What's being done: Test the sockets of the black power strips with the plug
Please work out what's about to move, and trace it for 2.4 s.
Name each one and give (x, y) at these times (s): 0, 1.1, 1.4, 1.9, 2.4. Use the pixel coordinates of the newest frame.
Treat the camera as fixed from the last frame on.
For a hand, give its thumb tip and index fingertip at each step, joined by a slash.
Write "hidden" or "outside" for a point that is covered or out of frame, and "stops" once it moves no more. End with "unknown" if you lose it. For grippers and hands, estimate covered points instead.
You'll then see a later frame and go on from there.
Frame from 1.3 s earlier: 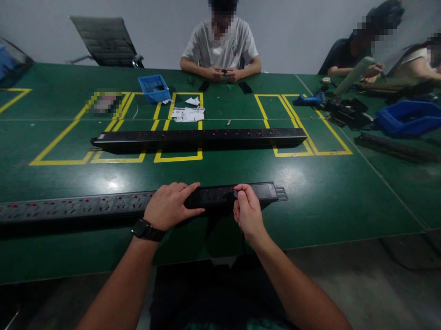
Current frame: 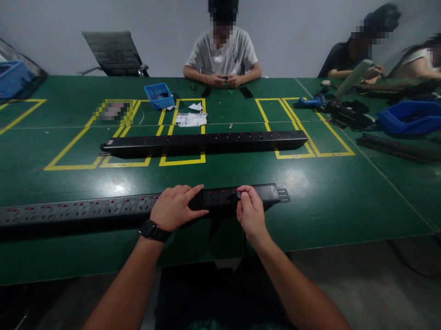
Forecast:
long black power strip: (136, 207) (135, 206) (155, 211) (156, 200) (165, 182)
black plug with cord: (239, 195) (263, 181) (262, 212) (277, 216) (273, 217)
left hand: (206, 209)/(203, 186) (206, 209)/(202, 188) (235, 213)/(228, 190) (221, 212)/(224, 183) (213, 189)/(208, 169)
right hand: (242, 190)/(238, 190) (266, 177)/(261, 176) (254, 212)/(256, 203) (270, 212)/(273, 206) (265, 214)/(267, 206)

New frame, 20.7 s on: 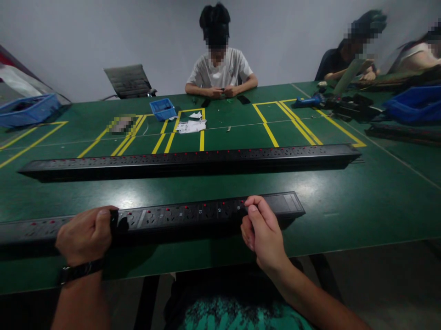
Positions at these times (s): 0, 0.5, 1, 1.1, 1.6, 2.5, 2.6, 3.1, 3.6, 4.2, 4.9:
shorter black power strip: hidden (165, 222) (174, 219) stops
black plug with cord: (245, 209) (246, 209) (251, 211) (250, 212) (248, 209) (248, 211) (249, 211) (255, 211) (240, 246) (249, 254) (239, 231)
right hand: (249, 203)/(247, 206) (248, 206)/(245, 207) (256, 204)/(255, 204) (253, 205)/(251, 205) (251, 203)/(250, 205) (252, 204)/(251, 207) (252, 205)/(251, 206) (256, 207)/(253, 210) (258, 261)/(235, 222) (250, 289)/(240, 222) (301, 198)/(303, 186)

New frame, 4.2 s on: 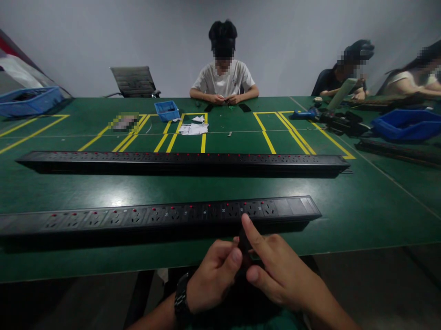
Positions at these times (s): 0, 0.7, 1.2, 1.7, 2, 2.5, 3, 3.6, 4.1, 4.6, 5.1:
black plug with cord: (246, 247) (237, 229) (230, 212) (234, 212) (236, 209) (234, 209) (230, 210) (229, 210) (234, 211) (229, 212) (238, 213)
left hand: (243, 247)/(245, 269) (238, 216)/(242, 233) (235, 214)/(238, 231) (239, 215)/(244, 227) (202, 220)/(204, 219) (167, 205)/(167, 199) (165, 206)/(167, 201) (166, 206)/(168, 200) (166, 207)/(168, 201) (166, 206)/(168, 201) (173, 206)/(175, 205)
right hand: (247, 277)/(240, 217) (294, 202)/(297, 191) (243, 221)/(228, 213) (241, 217)/(228, 211) (242, 217)/(231, 213) (243, 218)/(230, 211) (238, 219)/(225, 212) (230, 216)/(223, 204) (246, 228)/(241, 207) (231, 206)/(229, 206) (241, 210)/(236, 210)

